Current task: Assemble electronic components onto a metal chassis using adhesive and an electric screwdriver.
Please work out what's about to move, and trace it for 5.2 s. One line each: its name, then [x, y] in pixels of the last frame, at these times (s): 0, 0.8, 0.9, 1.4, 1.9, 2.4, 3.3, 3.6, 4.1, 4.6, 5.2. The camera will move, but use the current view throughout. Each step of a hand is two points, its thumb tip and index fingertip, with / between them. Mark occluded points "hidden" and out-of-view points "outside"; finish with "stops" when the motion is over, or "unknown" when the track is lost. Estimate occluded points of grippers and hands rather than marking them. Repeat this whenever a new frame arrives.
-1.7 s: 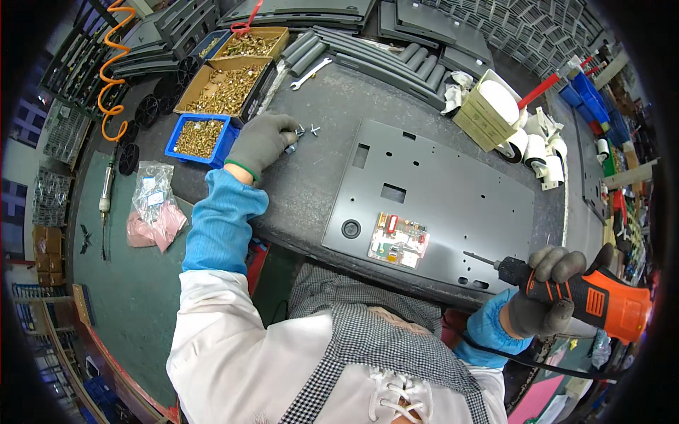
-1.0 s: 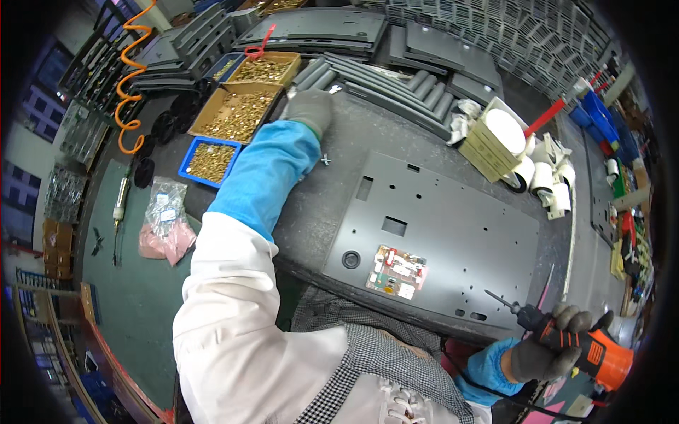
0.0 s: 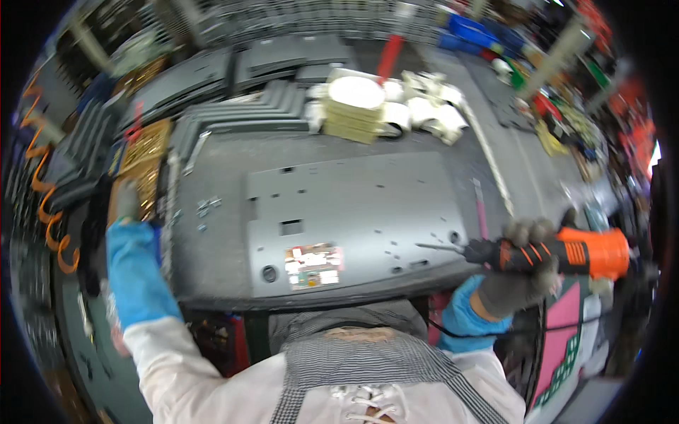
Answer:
orange and black electric screwdriver: [552, 253] [525, 264] [523, 267] [528, 265] [554, 267] [565, 285] [555, 290] [563, 274] [554, 238] [525, 196] [518, 186]
white cylindrical component with bracket: [394, 119] [394, 119] [394, 119] [394, 119] [394, 119] [419, 118] [418, 246] [421, 237] [427, 244] [429, 244] [423, 242]
brass screw: hidden hidden hidden hidden [439, 241] [473, 253] [454, 267] [470, 252] [473, 246] hidden hidden
left hand: [131, 188]/[131, 186] [363, 257]/[387, 263] [365, 259]/[388, 264] [386, 263]/[397, 258] [392, 164]/[383, 134] [401, 129]/[411, 109] [391, 259]/[428, 224] [394, 246]/[431, 215] [400, 253]/[436, 220] [393, 249]/[423, 211] [391, 265]/[391, 232]
right hand: [552, 263]/[565, 209] [553, 288]/[556, 216] [550, 289]/[555, 217] [547, 273]/[555, 221] [574, 275]/[578, 237] [574, 292]/[582, 262] [569, 301]/[578, 261] [570, 275]/[581, 245] [537, 230]/[553, 207] [491, 202]/[497, 190] [489, 195]/[490, 172]

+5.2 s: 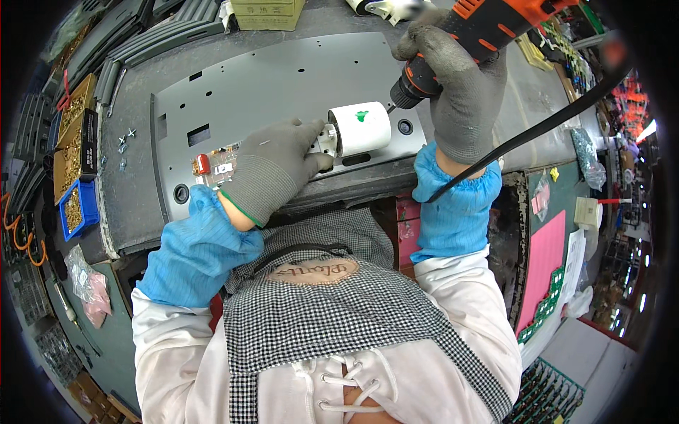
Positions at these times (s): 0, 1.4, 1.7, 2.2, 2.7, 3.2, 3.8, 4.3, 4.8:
orange and black electric screwdriver: [477, 30] [524, 140] [517, 176] [533, 217] [538, 176] [448, 60] [488, 96] [512, 153] [490, 116]
brass screw: hidden hidden hidden hidden [324, 167] [329, 150] stops
left hand: [323, 161]/[320, 121] [290, 144]/[320, 131] [292, 153]/[329, 152] [338, 217]/[333, 198] [332, 191]/[311, 150] [305, 194]/[327, 181] [290, 157]/[327, 158] [311, 170]/[335, 179] [295, 152]/[334, 182]
right hand: [427, 37]/[428, 14] [574, 160]/[553, 57] [562, 210]/[569, 86] [563, 255]/[585, 132] [529, 176]/[555, 91] [344, 89]/[407, 2] [459, 101]/outside [545, 175]/[546, 67] [508, 112]/[511, 43]

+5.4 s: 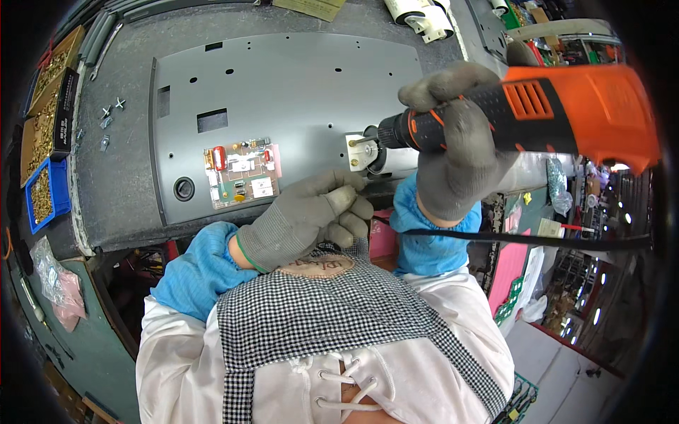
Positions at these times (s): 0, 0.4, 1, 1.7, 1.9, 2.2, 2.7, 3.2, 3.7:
orange and black electric screwdriver: [515, 114] [502, 92] [539, 226] [559, 170] [562, 166] [568, 152] [604, 231] [511, 165] [564, 220]
gray metal chassis plate with circuit board: [292, 108] [292, 108] [292, 108] [292, 108] [292, 108] [292, 108] [279, 101] [289, 100] [430, 115]
white cylindrical component with bracket: [393, 159] [393, 159] [393, 159] [393, 159] [393, 159] [393, 159] [393, 159] [446, 154] [548, 130]
brass screw: [355, 162] [355, 162] [355, 162] [355, 162] [355, 162] [355, 162] [355, 162] [395, 158] [503, 124]
brass screw: [352, 143] [349, 143] [356, 144] [356, 144] [356, 144] [356, 144] [356, 144] [394, 140] [499, 111]
left hand: [349, 189]/[360, 192] [338, 169]/[360, 178] [363, 190]/[376, 211] [366, 208]/[370, 209] [363, 216]/[368, 210] [293, 226]/[306, 179] [135, 125]/[148, 116] [150, 99]/[194, 100] [455, 237]/[448, 227]
right hand: [439, 100]/[504, 46] [430, 108]/[457, 41] [559, 250]/[574, 176] [517, 148]/[545, 113] [496, 131]/[514, 100] [478, 135]/[484, 113] [555, 184]/[587, 165] [513, 155]/[519, 142] [416, 296]/[403, 242]

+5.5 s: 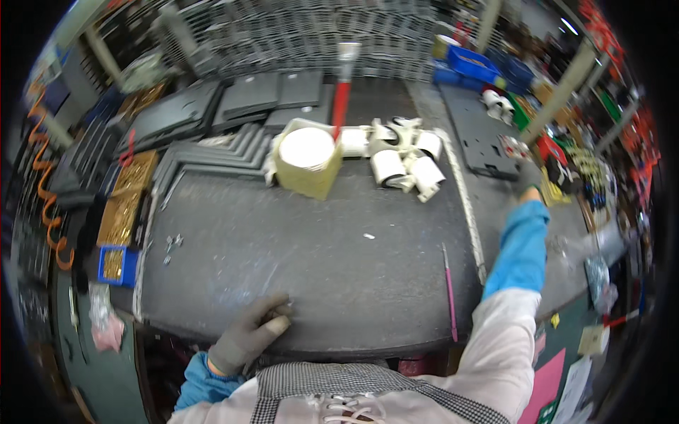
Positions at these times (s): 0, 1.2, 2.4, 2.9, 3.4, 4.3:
bare gray metal chassis plate: [170, 111] [160, 115] [295, 290] [293, 298] [303, 289] [299, 283]
red-handled adhesive brush: [342, 103] [342, 103] [342, 103] [342, 103] [368, 82] [330, 185]
left hand: [289, 322]/[291, 297] [188, 110]/[192, 105] [202, 318]/[216, 316] [205, 307]/[202, 298] [214, 296]/[216, 286] [217, 296]/[216, 284]
right hand: [536, 165]/[536, 160] [511, 169]/[509, 159] [419, 314]/[422, 290] [335, 185]/[350, 139] [372, 84]/[363, 48] [323, 170]/[312, 162]

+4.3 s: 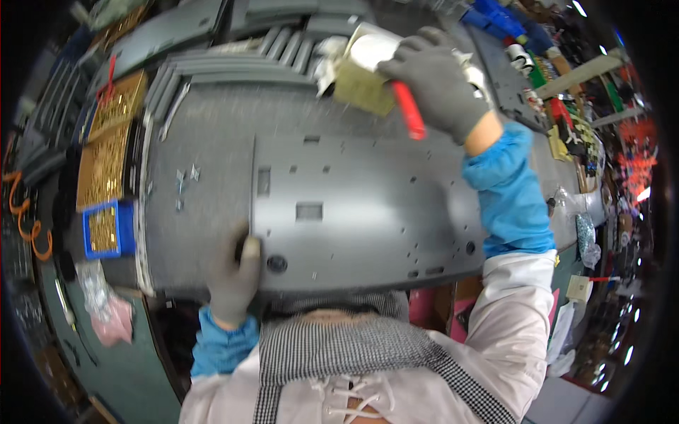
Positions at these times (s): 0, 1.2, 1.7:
red-handled adhesive brush: [405, 101] [434, 241] [438, 258]
right hand: [399, 83]/[389, 74] [358, 265]/[368, 257] [365, 267]/[376, 258]

